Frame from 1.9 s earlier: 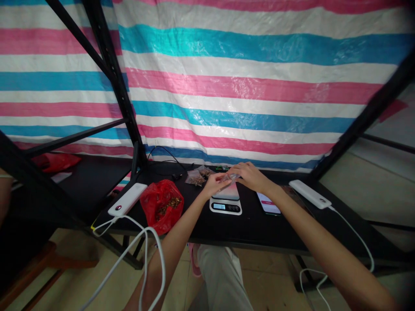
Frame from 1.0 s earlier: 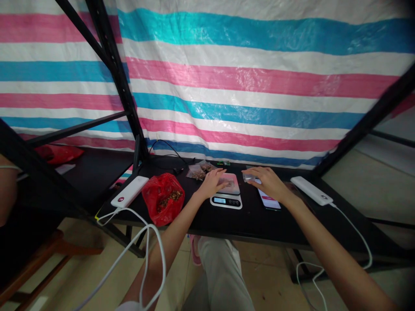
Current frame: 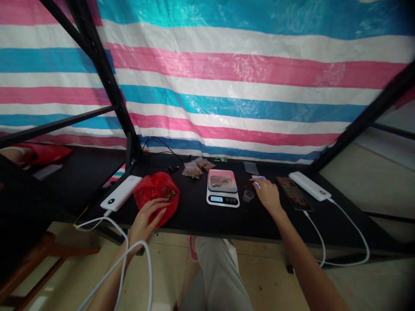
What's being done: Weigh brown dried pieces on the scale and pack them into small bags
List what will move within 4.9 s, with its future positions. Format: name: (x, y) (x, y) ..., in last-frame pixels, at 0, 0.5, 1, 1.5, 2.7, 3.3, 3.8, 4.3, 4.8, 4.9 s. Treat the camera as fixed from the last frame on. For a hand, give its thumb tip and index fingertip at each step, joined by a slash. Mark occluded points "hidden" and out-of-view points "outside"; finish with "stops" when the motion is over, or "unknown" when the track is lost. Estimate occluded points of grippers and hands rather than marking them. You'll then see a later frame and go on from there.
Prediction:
small clear plastic cup: (248, 195) (248, 195) (248, 195) (248, 195) (248, 195) (248, 196) (196, 190) (174, 196) stops
red plastic bag of brown dried pieces: (157, 196) (157, 196) (157, 196) (157, 196) (157, 196) (158, 201) (159, 201) (164, 200) stops
left hand: (164, 211)/(170, 205) (165, 227)/(168, 216) (168, 229)/(173, 221) (166, 228)/(172, 220) (168, 236)/(174, 226) (142, 212)/(132, 205) (155, 211)/(148, 201) (159, 214)/(157, 204) (158, 209)/(154, 201) (158, 208)/(154, 201)
right hand: (254, 183)/(251, 180) (243, 183)/(242, 184) (231, 178)/(229, 178) (228, 179)/(227, 177) (232, 177)/(229, 172) (246, 196)/(249, 191) (196, 195)/(197, 180) (181, 195)/(174, 194) stops

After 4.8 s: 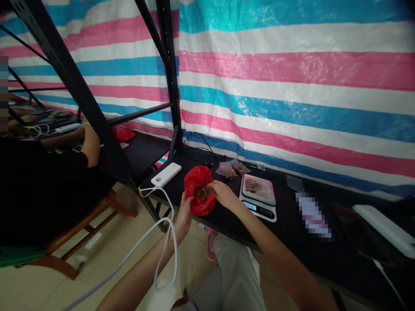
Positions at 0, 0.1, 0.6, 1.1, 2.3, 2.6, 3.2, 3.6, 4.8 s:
small clear zip bag of brown pieces: (255, 187) (255, 187) (255, 187) (255, 187) (255, 187) (264, 189) (267, 185) (266, 182) (262, 187)
small clear plastic cup: (207, 191) (207, 191) (207, 192) (209, 192) (270, 186) (292, 196) (290, 186) (281, 180) (284, 196)
left hand: (195, 197)/(191, 189) (194, 196)/(191, 189) (196, 194)/(194, 189) (197, 192)/(195, 188) (239, 198)/(245, 192) (272, 200)/(273, 183) (278, 193)/(279, 181) (279, 190)/(277, 182) (273, 194)/(270, 172)
right hand: (214, 193)/(206, 189) (214, 193)/(206, 188) (212, 196)/(205, 189) (209, 198)/(205, 189) (269, 191)/(270, 180) (291, 199)/(291, 188) (288, 190)/(287, 178) (280, 184)/(274, 175) (281, 196)/(285, 189)

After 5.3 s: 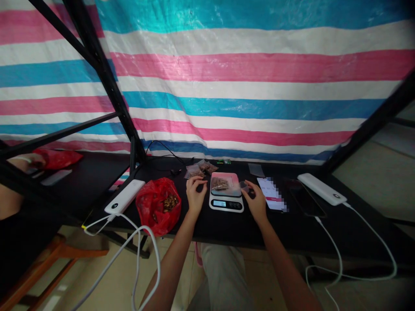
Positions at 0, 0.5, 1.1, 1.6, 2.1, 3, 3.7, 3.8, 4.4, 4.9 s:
small clear zip bag of brown pieces: (223, 185) (223, 185) (223, 185) (223, 185) (223, 185) (219, 184) (198, 199) (198, 200) (199, 204) (202, 202)
small clear plastic cup: (245, 187) (245, 188) (247, 186) (181, 194) (247, 194) (249, 190) stops
left hand: (204, 184)/(206, 183) (209, 187)/(212, 188) (159, 251)/(155, 242) (149, 223)/(140, 219) (170, 254)/(173, 249) (192, 192)/(198, 194) (193, 189)/(195, 190) (193, 188)/(195, 189) (193, 190)/(195, 193) (199, 192)/(201, 192)
right hand: (243, 189)/(245, 181) (243, 190)/(245, 182) (246, 189)/(249, 180) (182, 200)/(181, 188) (244, 196)/(250, 188) (227, 185)/(226, 186) (206, 189)/(206, 184) (207, 189)/(207, 185) (207, 191)/(210, 192) (206, 192)/(209, 187)

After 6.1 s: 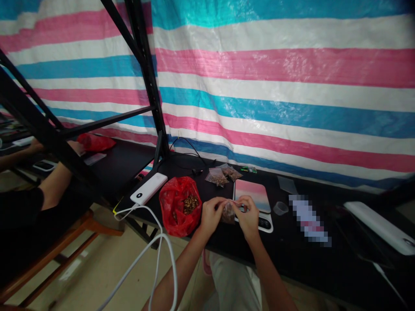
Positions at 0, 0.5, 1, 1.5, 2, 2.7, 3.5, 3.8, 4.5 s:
small clear zip bag of brown pieces: (228, 212) (226, 200) (221, 174) stops
small empty clear zip bag: (287, 185) (287, 185) (287, 185) (288, 182) (218, 181) (208, 188) (213, 189) (219, 191) (225, 202)
left hand: (225, 202)/(229, 202) (208, 192)/(212, 186) (206, 192)/(214, 192) (212, 194)/(216, 194) (217, 196)/(216, 190) (217, 198)/(218, 196) (217, 197)/(219, 202) (217, 199)/(216, 207) (224, 209)/(230, 197)
right hand: (232, 201)/(238, 203) (237, 192)/(242, 194) (269, 168)/(268, 162) (280, 171)/(280, 171) (219, 191)/(216, 187) (217, 196)/(215, 191) (219, 196)/(216, 191) (226, 192)/(224, 190) (227, 196)/(225, 196)

